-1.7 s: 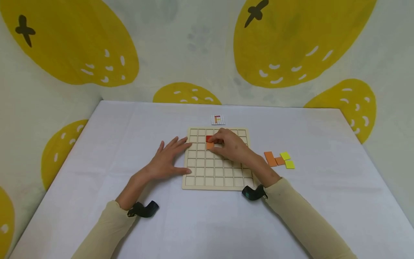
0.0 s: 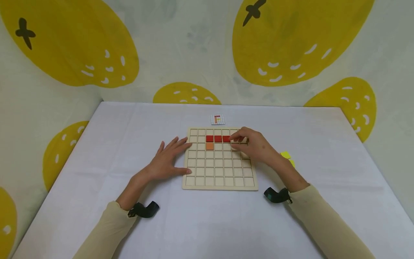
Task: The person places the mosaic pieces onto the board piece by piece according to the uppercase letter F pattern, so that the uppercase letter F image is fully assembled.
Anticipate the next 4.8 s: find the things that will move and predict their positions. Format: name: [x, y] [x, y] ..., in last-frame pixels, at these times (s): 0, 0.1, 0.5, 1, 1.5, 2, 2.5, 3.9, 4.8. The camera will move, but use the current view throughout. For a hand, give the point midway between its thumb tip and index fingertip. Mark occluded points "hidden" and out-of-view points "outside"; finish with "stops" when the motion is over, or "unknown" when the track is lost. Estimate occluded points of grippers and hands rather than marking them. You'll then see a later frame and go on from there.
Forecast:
right hand: [235, 144] [237, 144] [243, 144] [251, 144] [261, 148] [269, 151] [274, 152] [271, 149] [272, 148]

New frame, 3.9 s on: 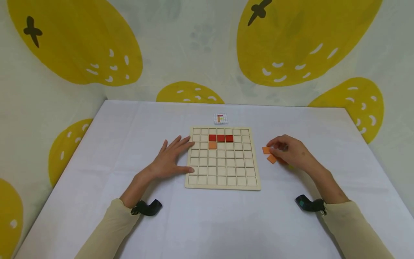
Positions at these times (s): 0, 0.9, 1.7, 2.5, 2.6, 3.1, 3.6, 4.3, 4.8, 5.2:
orange square tile: [266, 150] [266, 150] [261, 149] [260, 150] [259, 150] [256, 143] [242, 143] [227, 147] [219, 150] [215, 151]
right hand: [274, 149] [275, 148] [271, 150] [265, 152] [265, 151] [261, 144] [245, 144] [230, 149] [222, 151] [218, 153]

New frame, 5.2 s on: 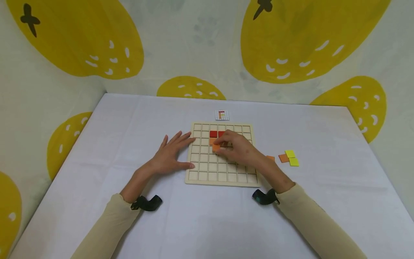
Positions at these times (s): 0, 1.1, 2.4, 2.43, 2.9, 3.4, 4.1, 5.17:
right hand: [219, 150] [216, 151] [235, 146] [236, 146] [248, 147] [257, 151] [269, 157] [275, 159]

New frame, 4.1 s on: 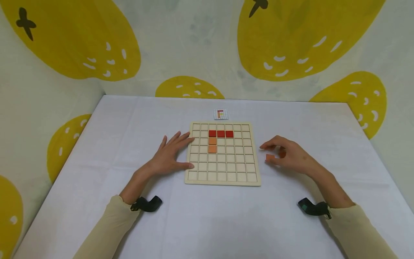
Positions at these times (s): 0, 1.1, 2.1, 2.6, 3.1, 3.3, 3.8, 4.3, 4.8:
orange square tile: [270, 158] [270, 156] [261, 149] [250, 146] [243, 148] [240, 148] [232, 150] [226, 151] [220, 155]
right hand: [268, 155] [275, 158] [267, 151] [256, 148] [248, 149] [244, 149] [235, 152] [229, 153] [223, 157]

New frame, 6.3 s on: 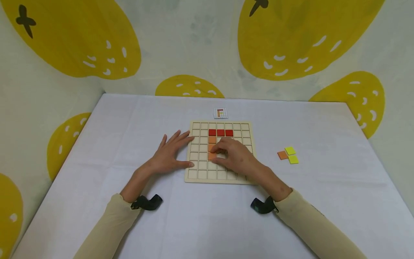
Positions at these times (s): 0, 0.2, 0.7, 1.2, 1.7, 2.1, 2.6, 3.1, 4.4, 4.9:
right hand: [215, 158] [216, 157] [227, 155] [242, 151] [256, 149] [265, 148] [273, 148] [279, 149] [286, 153] [281, 148]

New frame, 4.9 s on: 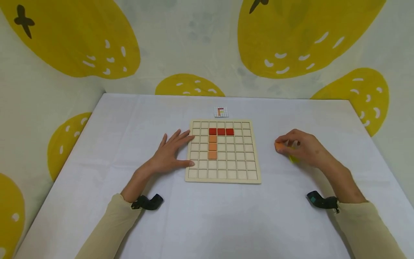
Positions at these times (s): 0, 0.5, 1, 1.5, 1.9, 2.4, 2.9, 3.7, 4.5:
orange square tile: [279, 147] [269, 144] [260, 143] [251, 145] [246, 146] [239, 148] [234, 149] [225, 154] [216, 158]
right hand: [282, 147] [274, 145] [264, 145] [255, 145] [250, 147] [242, 149] [237, 151] [228, 157] [219, 161]

